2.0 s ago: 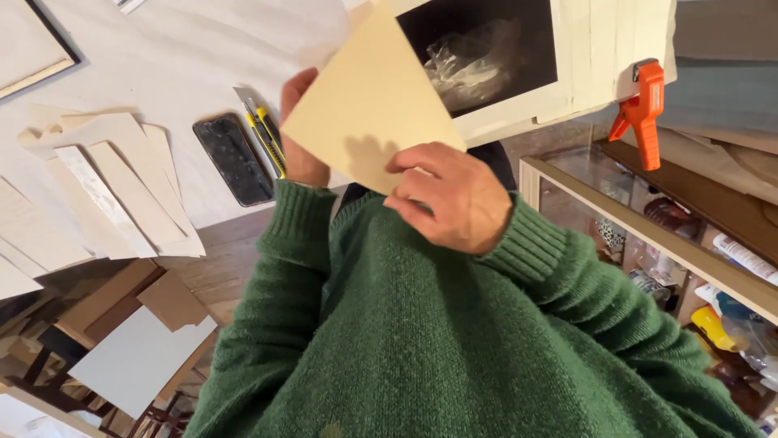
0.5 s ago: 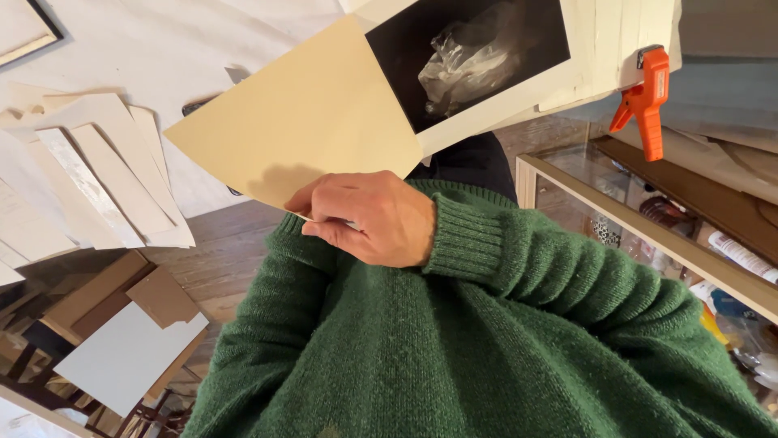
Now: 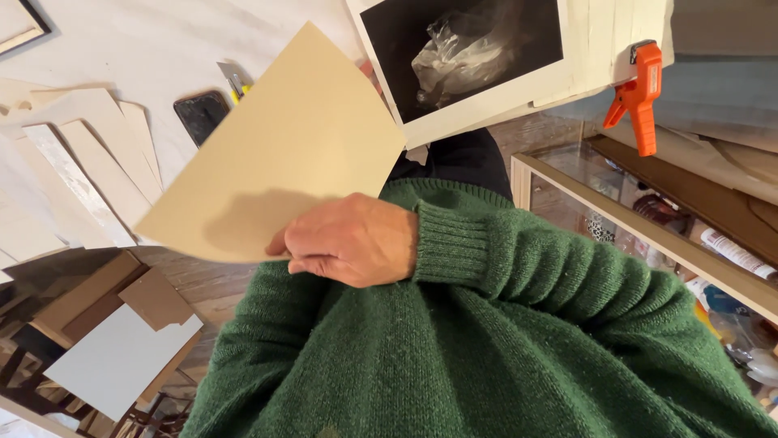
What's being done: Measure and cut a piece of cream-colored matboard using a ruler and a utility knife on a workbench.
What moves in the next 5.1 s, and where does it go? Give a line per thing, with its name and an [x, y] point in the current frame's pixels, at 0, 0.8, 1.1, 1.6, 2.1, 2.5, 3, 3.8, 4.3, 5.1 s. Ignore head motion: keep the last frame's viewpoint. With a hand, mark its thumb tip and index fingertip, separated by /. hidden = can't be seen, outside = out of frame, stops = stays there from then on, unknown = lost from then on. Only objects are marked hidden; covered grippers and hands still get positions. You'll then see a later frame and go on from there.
cream matboard sheet: [286, 152] [424, 91] [446, 228] [462, 128] [456, 99] [466, 80] [458, 66] [440, 69] [455, 37] [474, 29]
left hand: [313, 123]/[333, 102] [333, 169]/[334, 156] [354, 201]/[366, 193] [376, 186]/[380, 185] [373, 186]/[373, 183] [351, 94]/[357, 99] [340, 76]/[342, 71] outside outside outside
right hand: [292, 268]/[314, 250] [539, 104]/[544, 83] [563, 196]/[550, 176] [552, 135]/[560, 111] [555, 81]/[556, 65] [561, 48]/[563, 38] [576, 39]/[578, 47] [487, 153]/[483, 158] [466, 148]/[460, 146] [482, 142]/[478, 143]

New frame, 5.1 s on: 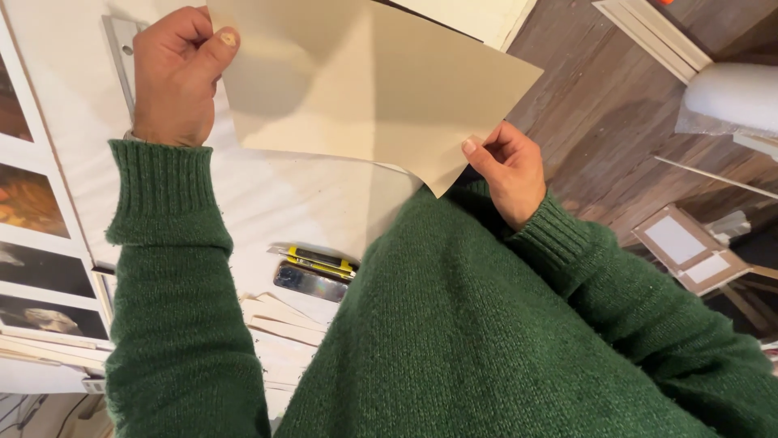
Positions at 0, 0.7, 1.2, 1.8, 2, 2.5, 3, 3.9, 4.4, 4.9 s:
cream matboard sheet: [371, 88] [361, 81] [360, 78] stops
left hand: [231, 36]/[231, 52] [232, 15]/[223, 28] [233, 14]/[216, 28] [232, 12]/[216, 22] [235, 11]/[217, 22] [233, 10]/[219, 18] [222, 11]/[216, 7] stops
right hand: [470, 145]/[470, 146] [464, 138]/[466, 146] [460, 139]/[466, 147] [454, 139]/[463, 150] [456, 138]/[464, 150] [453, 138]/[464, 150] [457, 142]/[466, 151] stops

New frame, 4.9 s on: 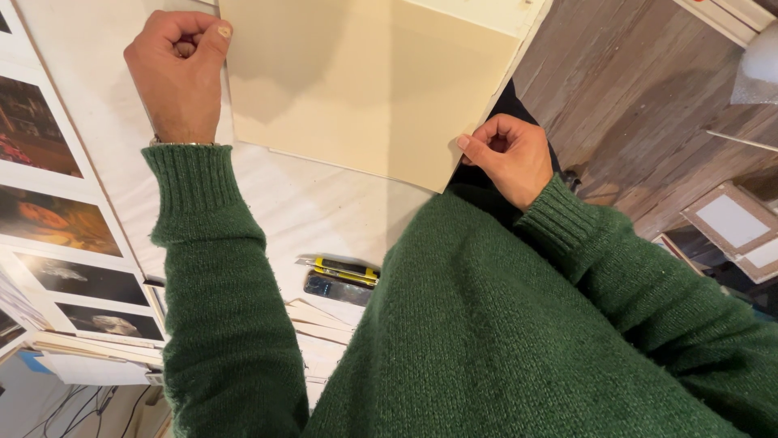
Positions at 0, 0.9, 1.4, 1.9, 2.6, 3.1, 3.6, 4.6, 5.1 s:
cream matboard sheet: [361, 83] [362, 85] [361, 86] [359, 86] [358, 87] [354, 89] [351, 87] [360, 151] [360, 151]
long metal ruler: [144, 99] [144, 99] [144, 99] [144, 99] [144, 99] [144, 99] [144, 99] [144, 99] [279, 159]
left hand: [224, 32]/[217, 29] [220, 33]/[216, 31] [220, 35]/[213, 32] [215, 36]/[210, 33] [216, 39]/[212, 36] [212, 38]/[208, 38] [175, 48]/[195, 63] [246, 196]/[219, 194] [290, 184]/[289, 181]
right hand: [465, 142]/[473, 148] [467, 142]/[475, 147] [467, 142]/[474, 147] [466, 141]/[473, 146] [466, 141]/[473, 146] [465, 140]/[471, 146] [471, 143]/[476, 148] [476, 211]/[473, 191] [423, 235]/[408, 212]

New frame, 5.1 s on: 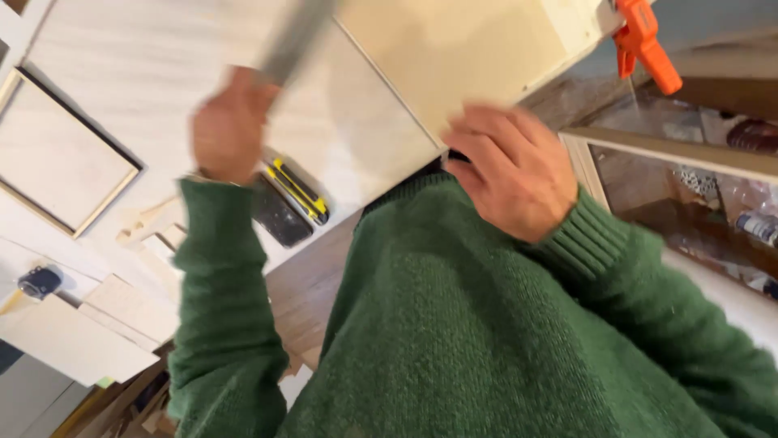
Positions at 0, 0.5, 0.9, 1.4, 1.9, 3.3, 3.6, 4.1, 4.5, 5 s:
long metal ruler: [295, 39] [448, 181] [463, 184] [411, 160] [478, 156] [491, 169] [432, 164] [618, 76] [494, 41] [480, 140]
left hand: [269, 89]/[266, 88] [388, 180]/[359, 189] [419, 164]/[388, 181] [499, 121]/[462, 153] [403, 109]/[383, 137] [410, 131]/[387, 162] [492, 127]/[457, 154] [254, 114]/[262, 109] [504, 72]/[498, 57] [438, 145]/[423, 138]
right hand: [447, 168]/[446, 135] [508, 140]/[539, 163] [532, 145]/[548, 172] [517, 127]/[528, 157] [578, 120]/[585, 157] [582, 122]/[597, 149] [529, 125]/[544, 159] [655, 131]/[650, 160] [512, 93]/[485, 106] [609, 121]/[597, 124]

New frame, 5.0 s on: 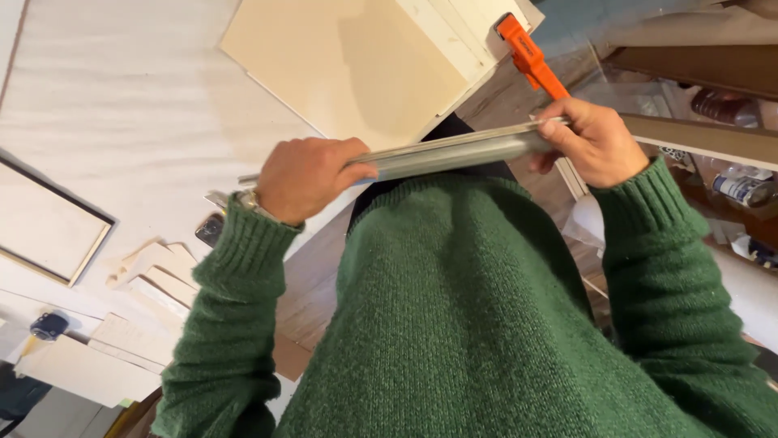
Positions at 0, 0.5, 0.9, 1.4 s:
long metal ruler: [419, 158] [428, 90] [452, 81] [429, 68]
left hand: [373, 173]/[360, 164] [280, 28]/[255, 6] [393, 93]/[379, 46] [394, 95]/[372, 24]
right hand: [551, 123]/[541, 125] [552, 180]/[548, 166] [524, 151]/[522, 141] [497, 122]/[498, 112]

